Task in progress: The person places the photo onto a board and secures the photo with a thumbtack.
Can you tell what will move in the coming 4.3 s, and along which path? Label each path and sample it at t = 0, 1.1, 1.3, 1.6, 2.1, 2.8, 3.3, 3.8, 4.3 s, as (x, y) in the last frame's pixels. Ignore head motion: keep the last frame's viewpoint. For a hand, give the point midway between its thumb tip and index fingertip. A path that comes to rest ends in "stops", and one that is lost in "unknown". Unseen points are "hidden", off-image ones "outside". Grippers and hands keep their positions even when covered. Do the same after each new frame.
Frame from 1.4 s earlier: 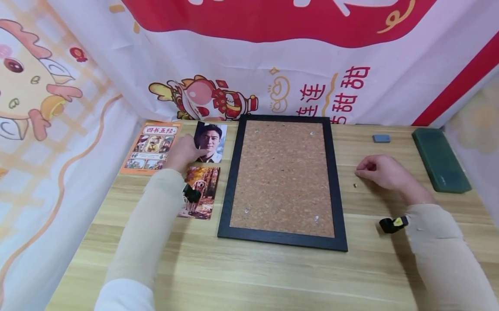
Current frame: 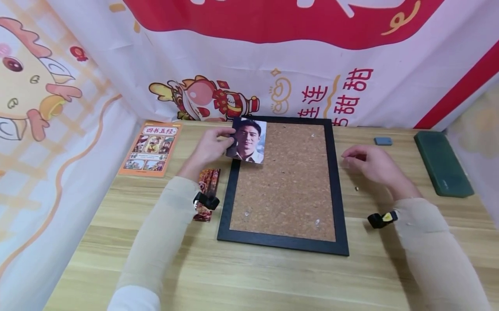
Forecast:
portrait photo of a man: (246, 141) (282, 146) stops
small metal thumbtack: (343, 157) (310, 142) (306, 137) (297, 131) (285, 127) stops
left hand: (231, 135) (268, 139) stops
right hand: (339, 157) (307, 141) (301, 136) (292, 131) (282, 126) (281, 128) (283, 127) (283, 130) (287, 128)

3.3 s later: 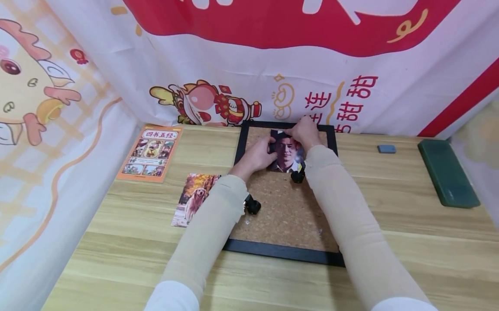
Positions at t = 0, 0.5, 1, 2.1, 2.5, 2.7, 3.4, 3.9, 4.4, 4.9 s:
golden retriever photo: (195, 199) (195, 199) (195, 199) (195, 199) (195, 199) (204, 204) (202, 201) (204, 197) (231, 198) (258, 203)
small metal thumbtack: (361, 196) (361, 196) (361, 196) (361, 196) (361, 196) (360, 197) (359, 197) (359, 197) (357, 194) (351, 193)
left hand: (273, 146) (272, 147) (270, 145) (212, 172) (190, 185) (189, 191) (182, 182) (185, 180) (208, 180) (233, 186)
right hand: (285, 132) (285, 135) (289, 134) (344, 171) (356, 190) (356, 192) (355, 195) (356, 195) (354, 192) (348, 191)

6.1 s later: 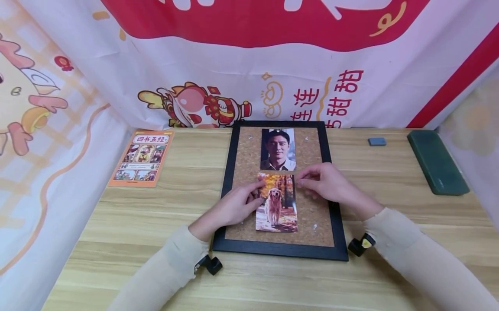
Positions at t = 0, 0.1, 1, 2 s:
small metal thumbtack: (297, 181) (292, 180) (277, 177) (276, 177)
right hand: (294, 182) (289, 180) (273, 177) (273, 177)

